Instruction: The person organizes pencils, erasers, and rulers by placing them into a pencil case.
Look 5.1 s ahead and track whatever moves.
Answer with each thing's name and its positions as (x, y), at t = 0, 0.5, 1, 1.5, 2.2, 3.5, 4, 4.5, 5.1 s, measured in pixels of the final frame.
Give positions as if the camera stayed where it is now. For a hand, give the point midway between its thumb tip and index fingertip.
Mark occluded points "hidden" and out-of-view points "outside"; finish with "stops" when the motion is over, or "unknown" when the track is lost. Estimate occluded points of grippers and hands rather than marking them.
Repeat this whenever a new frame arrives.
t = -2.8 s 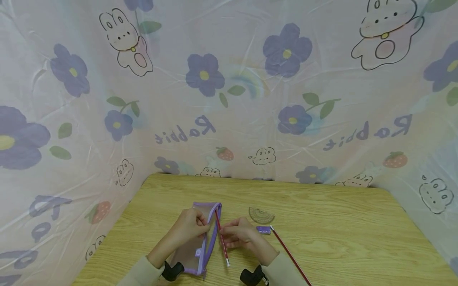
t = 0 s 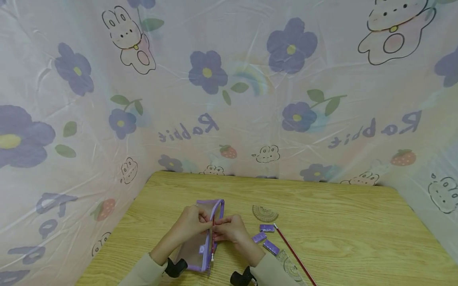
right hand: (214, 229) (215, 228) (222, 223) (228, 229) (231, 243) (230, 249) (222, 246) (216, 246) (213, 244)

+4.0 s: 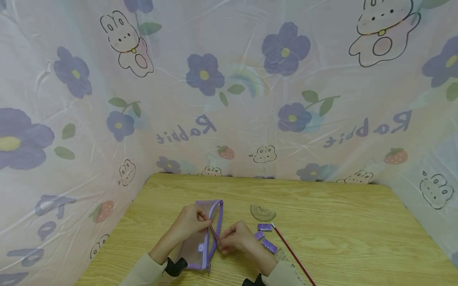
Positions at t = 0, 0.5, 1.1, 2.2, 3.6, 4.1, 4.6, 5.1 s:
right hand: (220, 245) (215, 245) (211, 244) (223, 236) (257, 241) (272, 244) (283, 245) (299, 253)

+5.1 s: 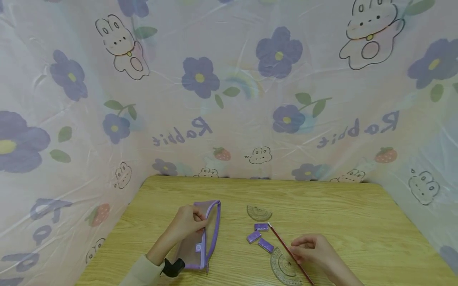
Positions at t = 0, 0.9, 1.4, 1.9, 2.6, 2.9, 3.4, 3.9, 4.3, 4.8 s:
red pencil: (291, 254) (291, 254) (291, 254) (291, 259) (299, 256) (302, 256) (302, 252) (300, 247) (296, 247) (287, 246)
right hand: (295, 251) (308, 273) (311, 278) (310, 279) (311, 277) (311, 276) (314, 272) (310, 269) (307, 266) (300, 264)

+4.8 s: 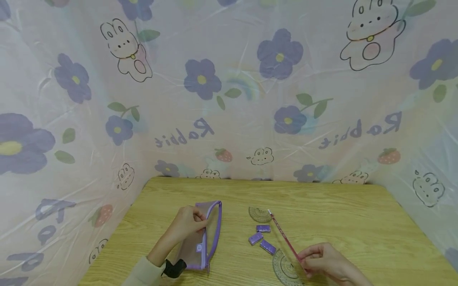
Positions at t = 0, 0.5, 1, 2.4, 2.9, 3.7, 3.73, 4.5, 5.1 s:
red pencil: (286, 239) (280, 238) (267, 236) (241, 231) (235, 228) (229, 231) (229, 231) (221, 229) (217, 229)
right hand: (303, 265) (296, 263) (284, 260) (256, 251) (249, 248) (240, 248) (240, 247) (230, 244) (224, 243)

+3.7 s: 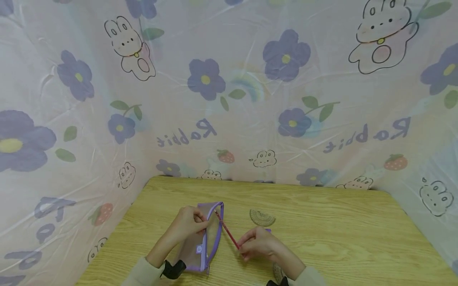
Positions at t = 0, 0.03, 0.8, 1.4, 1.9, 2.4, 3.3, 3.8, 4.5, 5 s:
red pencil: (230, 234) (229, 234) (222, 231) (217, 232) (214, 232) (211, 233) (208, 241) hidden hidden hidden
right hand: (241, 251) (240, 251) (230, 247) (224, 246) (220, 246) (216, 247) (212, 245) (216, 242) (224, 238) (233, 233)

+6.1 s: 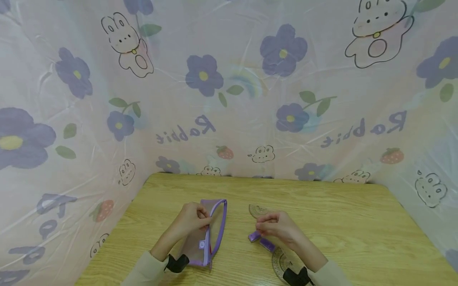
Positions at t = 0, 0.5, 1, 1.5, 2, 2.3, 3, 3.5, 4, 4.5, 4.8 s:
right hand: (259, 226) (271, 239) (279, 253) (290, 264) (293, 269) (293, 273) (294, 278) (294, 276) (295, 278) (295, 276) (298, 272)

